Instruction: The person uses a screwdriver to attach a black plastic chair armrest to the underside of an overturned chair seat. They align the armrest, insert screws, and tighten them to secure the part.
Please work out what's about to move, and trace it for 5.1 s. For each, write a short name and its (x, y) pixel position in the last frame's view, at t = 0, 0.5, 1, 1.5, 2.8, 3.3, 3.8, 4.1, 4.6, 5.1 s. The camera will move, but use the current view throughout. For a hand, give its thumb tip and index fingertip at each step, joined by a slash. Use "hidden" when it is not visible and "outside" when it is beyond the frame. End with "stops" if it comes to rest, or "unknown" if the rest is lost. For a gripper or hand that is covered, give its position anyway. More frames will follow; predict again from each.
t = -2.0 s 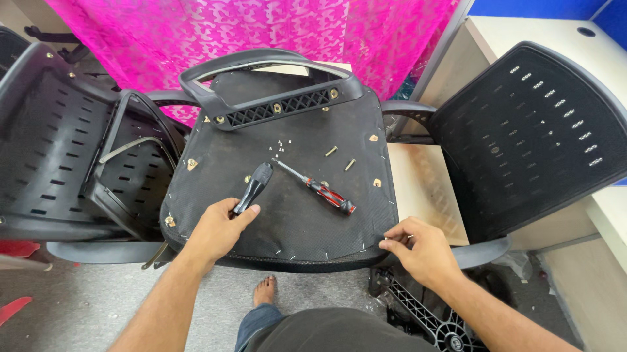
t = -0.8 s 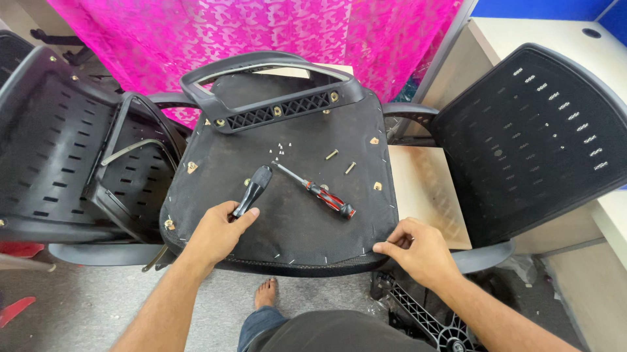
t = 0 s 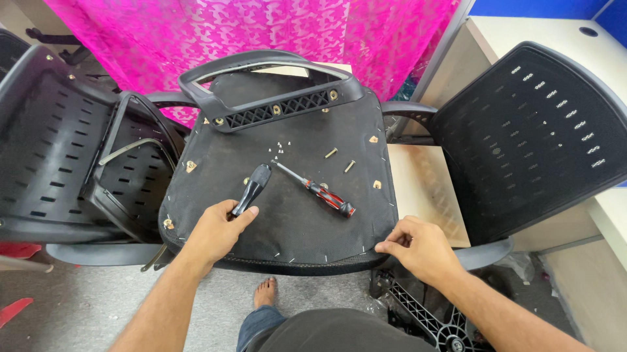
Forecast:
brass bolt: (350, 166) (350, 166) (350, 166) (350, 166) (380, 182) (374, 185) stops
right hand: (382, 249)/(396, 246) (381, 246)/(388, 241) (383, 247)/(385, 240) (379, 244)/(387, 242) (387, 183)/(386, 178) (372, 185)/(380, 184) (379, 186)/(375, 180) (379, 186)/(377, 181) (377, 185)/(376, 178) (376, 186)/(377, 175)

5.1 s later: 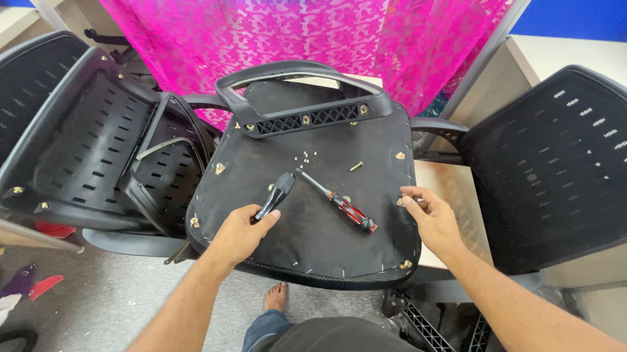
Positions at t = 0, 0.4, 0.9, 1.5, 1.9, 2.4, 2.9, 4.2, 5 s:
right hand: (401, 203)/(402, 192) (396, 201)/(405, 193) (396, 200)/(406, 195) (398, 198)/(399, 191) (392, 200)/(401, 192) (395, 198)/(400, 191) (398, 201)/(401, 199) (394, 201)/(409, 205) (396, 198)/(403, 181)

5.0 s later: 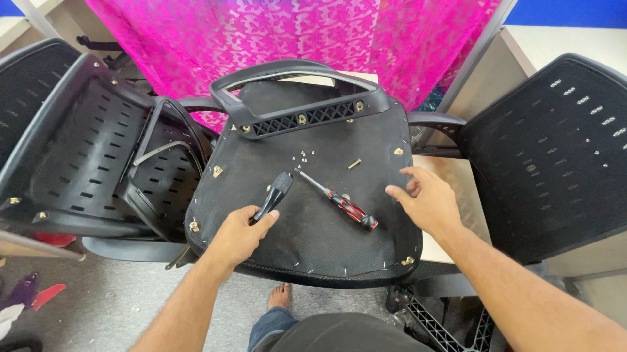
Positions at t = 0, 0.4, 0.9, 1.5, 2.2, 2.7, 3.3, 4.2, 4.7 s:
black-handled screwdriver: (275, 196) (274, 194) (277, 194) (272, 191) (246, 186) (238, 188) (234, 189) (231, 184) (230, 184)
left hand: (275, 215)/(269, 231) (276, 214)/(268, 231) (275, 213)/(268, 230) (268, 205)/(269, 224) (242, 203)/(234, 209) (232, 205)/(229, 209) (230, 205)/(228, 210) stops
right hand: (393, 194)/(400, 177) (394, 194)/(397, 180) (396, 195)/(407, 198) (394, 197)/(398, 193) (404, 196)/(409, 195) (407, 193)/(416, 190) (399, 193)/(420, 193) (412, 199)/(419, 197) (401, 197)/(421, 204)

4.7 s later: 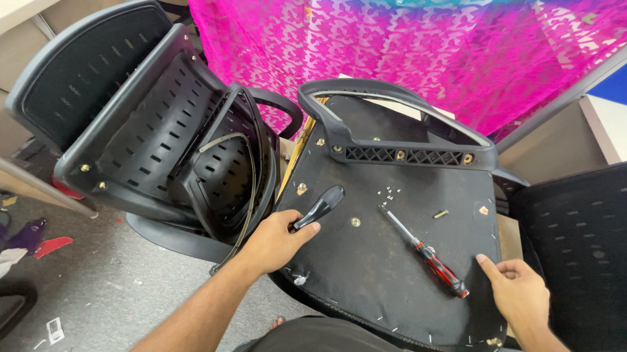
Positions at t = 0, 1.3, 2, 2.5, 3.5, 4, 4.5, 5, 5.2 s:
brass bolt: (441, 214) (441, 214) (441, 214) (441, 214) (441, 214) (441, 214) (441, 214) (440, 210) (499, 211)
right hand: (480, 261)/(496, 274) (483, 267)/(487, 271) (480, 269)/(490, 269) (480, 266)/(490, 266) (478, 266)/(490, 278) (480, 261)/(487, 262) (477, 263)/(494, 284) (446, 213)/(448, 207) (498, 213)/(500, 211)

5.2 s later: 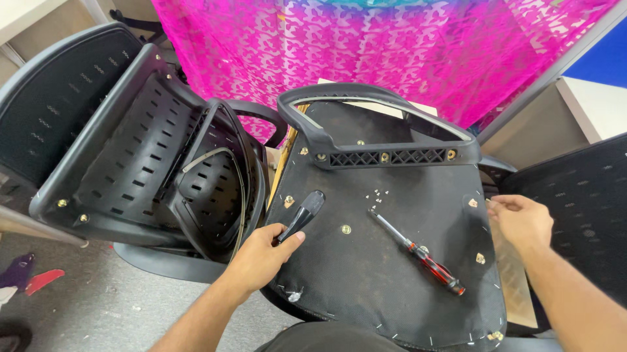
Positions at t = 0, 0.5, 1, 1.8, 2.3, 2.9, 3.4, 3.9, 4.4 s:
black-handled screwdriver: (304, 215) (304, 214) (302, 214) (302, 215) (305, 214) (314, 209) (326, 208) stops
brass bolt: (489, 201) (478, 200) (472, 200) stops
left hand: (301, 235)/(295, 247) (302, 235)/(294, 251) (301, 237)/(294, 249) (301, 237)/(295, 247) (302, 236)/(296, 248) (312, 231)/(305, 240) (323, 226)/(316, 232) stops
right hand: (488, 203)/(490, 200) (482, 201)/(486, 187) (475, 198)/(480, 194) (472, 196)/(487, 200) (472, 191)/(486, 197) (475, 198)/(477, 195) (472, 193)/(485, 198) (468, 192)/(483, 192) (472, 195)/(475, 196)

